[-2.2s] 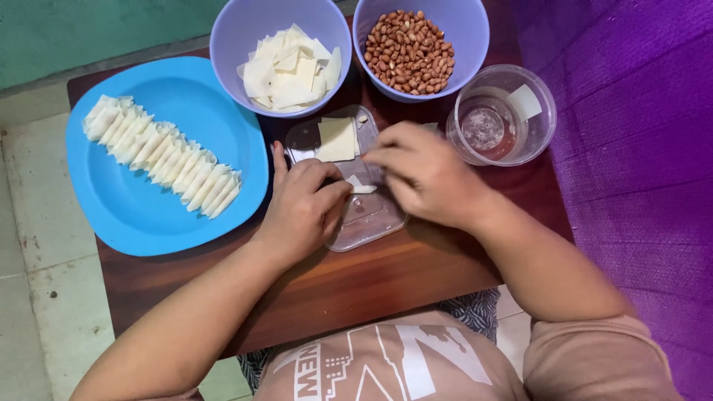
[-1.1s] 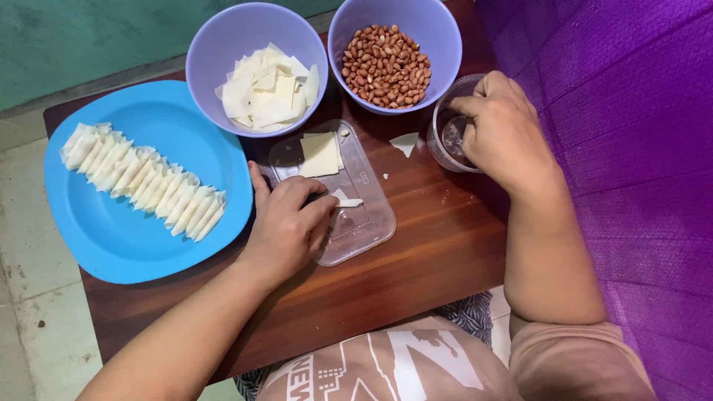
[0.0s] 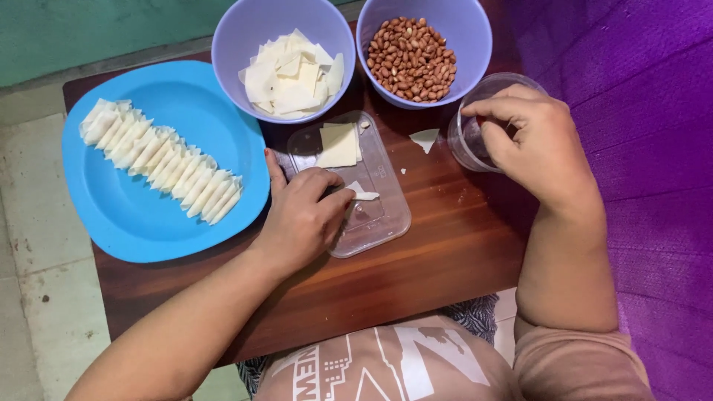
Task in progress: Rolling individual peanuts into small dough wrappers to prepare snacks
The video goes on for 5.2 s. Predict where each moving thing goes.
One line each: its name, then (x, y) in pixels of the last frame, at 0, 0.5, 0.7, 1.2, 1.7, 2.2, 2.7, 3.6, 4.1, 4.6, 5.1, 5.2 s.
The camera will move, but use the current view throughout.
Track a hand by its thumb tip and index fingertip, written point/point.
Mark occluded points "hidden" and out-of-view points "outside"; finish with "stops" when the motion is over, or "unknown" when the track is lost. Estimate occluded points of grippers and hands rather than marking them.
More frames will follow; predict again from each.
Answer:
rolled white dough wrapper: (360, 194) (358, 194) (358, 196) (358, 197) (358, 197) (358, 193) (357, 177) (361, 184) (358, 188) (364, 195) (358, 200) (358, 201)
left hand: (349, 198)/(352, 193) (349, 202)/(351, 195) (347, 198)/(352, 195) (344, 199)/(352, 195) (346, 200)/(351, 196) (369, 209)/(352, 181) (373, 212)/(352, 170) (352, 186)/(351, 171) (352, 199)/(357, 195) (351, 205)/(347, 166) (355, 211)/(348, 171) (354, 210)/(348, 170)
right hand: (491, 127)/(469, 113) (414, 179)/(380, 184) (393, 184)/(361, 192) (394, 183)/(360, 190) (401, 178)/(357, 182) (386, 170)/(362, 164) (363, 186)/(345, 146) (377, 167)/(360, 134) (383, 168)/(369, 132) (362, 205)/(356, 136) (359, 203)/(351, 157) (360, 201)/(352, 163)

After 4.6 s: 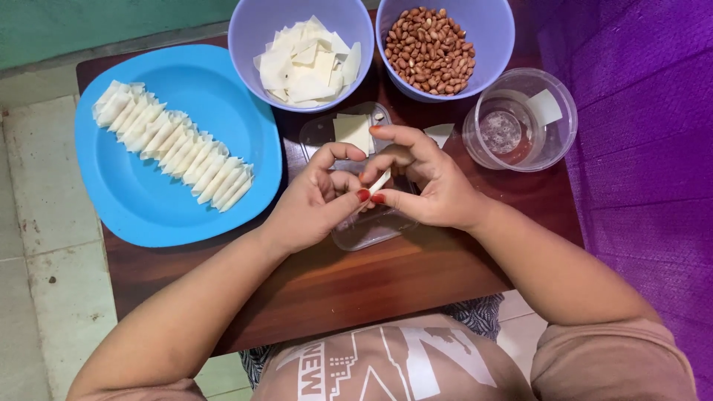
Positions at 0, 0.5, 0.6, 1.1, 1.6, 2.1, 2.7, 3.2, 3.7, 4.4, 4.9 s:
rolled white dough wrapper: (377, 185) (370, 191) (369, 191) (370, 191) (369, 193) (360, 190) (352, 193) (332, 176) (102, 96) (108, 94) (104, 102)
left hand: (362, 195)/(360, 156) (366, 201)/(361, 161) (366, 200)/(360, 159) (362, 195)/(360, 157) (362, 199)/(360, 156) (364, 195)/(363, 154) (359, 194)/(366, 163) (336, 181)/(347, 168) (121, 119)/(118, 102) (133, 114)/(131, 106) (155, 104)/(159, 106)
right hand: (375, 195)/(372, 124) (372, 192)/(366, 145) (372, 191)/(366, 151) (371, 191)/(362, 161) (373, 190)/(362, 163) (373, 189)/(367, 146) (374, 190)/(358, 166) (369, 187)/(363, 150) (377, 186)/(364, 149) (387, 170)/(373, 143) (390, 154)/(378, 139)

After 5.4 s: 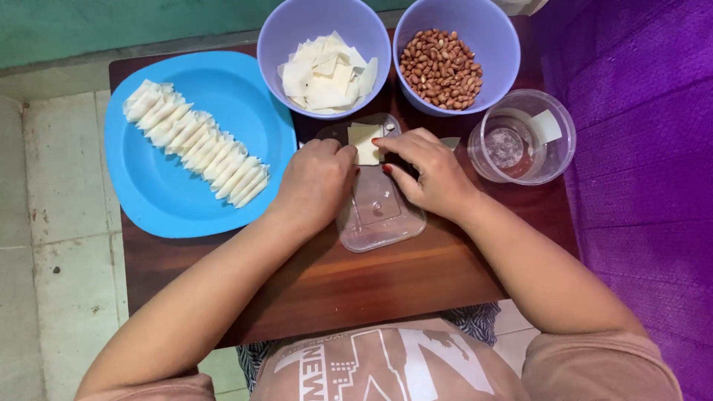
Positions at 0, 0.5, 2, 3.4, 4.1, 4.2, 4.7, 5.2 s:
square white dough wrapper: (365, 145) (367, 182) (344, 73) stops
square white dough wrapper: hidden (369, 144) (375, 148) (378, 144) (377, 144) (378, 145) (374, 145) (366, 159)
left hand: (349, 169)/(351, 156) (345, 186)/(361, 168) (370, 156)/(370, 154) (378, 162)/(376, 158) (371, 158)/(375, 156) (368, 154)/(374, 154) (361, 145)/(366, 145) (347, 146)/(356, 148)
right hand: (387, 163)/(375, 142) (397, 153)/(382, 129) (396, 157)/(381, 128) (387, 160)/(386, 123) (391, 155)/(387, 126) (391, 154)/(386, 126) (390, 158)/(378, 156) (392, 156)/(382, 162)

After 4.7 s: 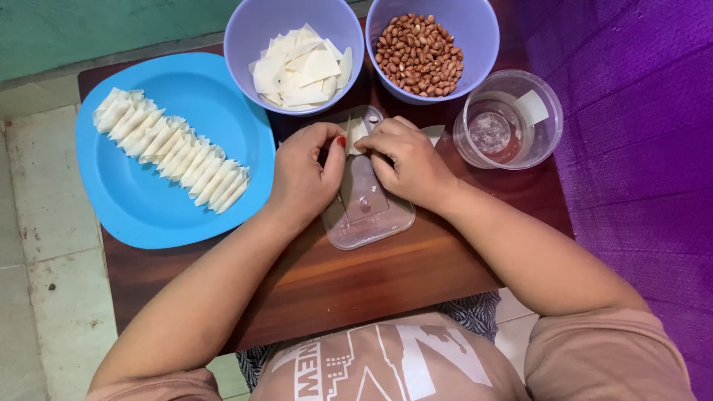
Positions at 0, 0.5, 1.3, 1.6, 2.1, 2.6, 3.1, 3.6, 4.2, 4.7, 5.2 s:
square white dough wrapper: (354, 137) (345, 152) (360, 182) (361, 183) (369, 187) (369, 184) (365, 182) (363, 175) stops
reddish-brown peanut: hidden hidden hidden hidden hidden hidden hidden (372, 185) (368, 197) (366, 198) hidden
left hand: (339, 138)/(345, 138) (324, 140)/(333, 142) (368, 213)/(371, 189) (374, 206)/(369, 185) (374, 213)/(373, 189) (373, 211)/(372, 188) (371, 210)/(366, 193) (370, 207)/(364, 180) (366, 198)/(362, 191) stops
right hand: (372, 150)/(359, 148) (374, 147)/(364, 154) (381, 146)/(362, 142) (454, 105)/(445, 96) (440, 41)/(428, 25) (402, 46)/(396, 41) (431, 81)/(417, 73) (384, 177)/(375, 181) (371, 191)/(376, 192) stops

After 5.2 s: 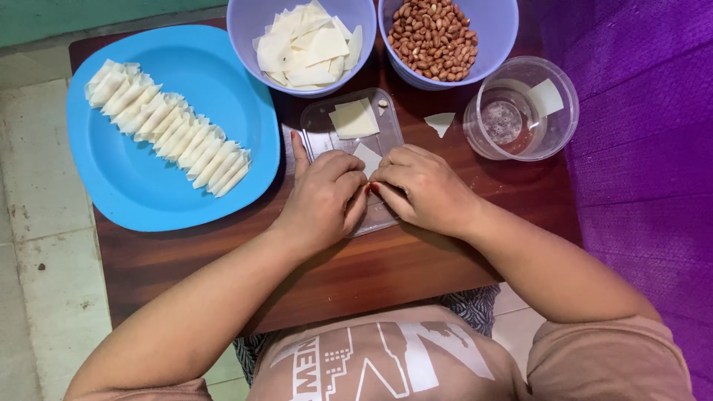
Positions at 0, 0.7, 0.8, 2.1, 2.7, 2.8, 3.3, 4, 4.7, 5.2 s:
left hand: (368, 184)/(364, 180) (370, 184)/(368, 178) (370, 184)/(367, 179) (368, 177)/(366, 173) (371, 178)/(368, 172) (370, 178)/(367, 173) (369, 176)/(367, 173) (371, 176)/(367, 172) (370, 173)/(367, 168) (370, 174)/(369, 166)
right hand: (377, 182)/(378, 181) (381, 177)/(387, 182) (386, 174)/(383, 178) (381, 180)/(391, 181) (383, 177)/(388, 178) (392, 169)/(380, 171) (391, 172)/(376, 172) (379, 178)/(390, 177) (394, 168)/(380, 168) (387, 172)/(380, 166)

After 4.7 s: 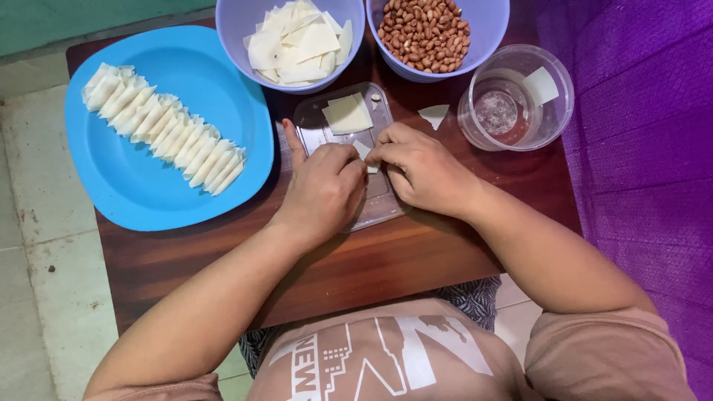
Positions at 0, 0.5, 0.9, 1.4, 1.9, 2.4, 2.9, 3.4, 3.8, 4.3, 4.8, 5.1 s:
square white dough wrapper: (365, 159) (365, 161) (366, 156) (371, 167) (366, 163) (366, 160) (365, 162) (363, 161) (364, 161) (364, 163) (363, 163) (366, 174)
left hand: (365, 168)/(362, 163) (365, 169)/(364, 161) (366, 166)/(365, 159) (367, 172)/(363, 166) (367, 172)/(362, 169) (368, 171)/(364, 167) (365, 167)/(363, 162) (362, 167)/(358, 161) (362, 167)/(359, 163) (362, 166)/(359, 161) (361, 165)/(357, 159) (361, 178)/(358, 178)
right hand: (389, 162)/(375, 163) (381, 167)/(374, 160) (375, 170)/(384, 168) (387, 162)/(376, 163) (379, 168)/(374, 162) (375, 171)/(388, 170) (376, 168)/(376, 163) (374, 166)/(378, 163) (373, 167)/(377, 161) (371, 165)/(373, 161) (371, 167)/(367, 160) (362, 176)/(368, 169)

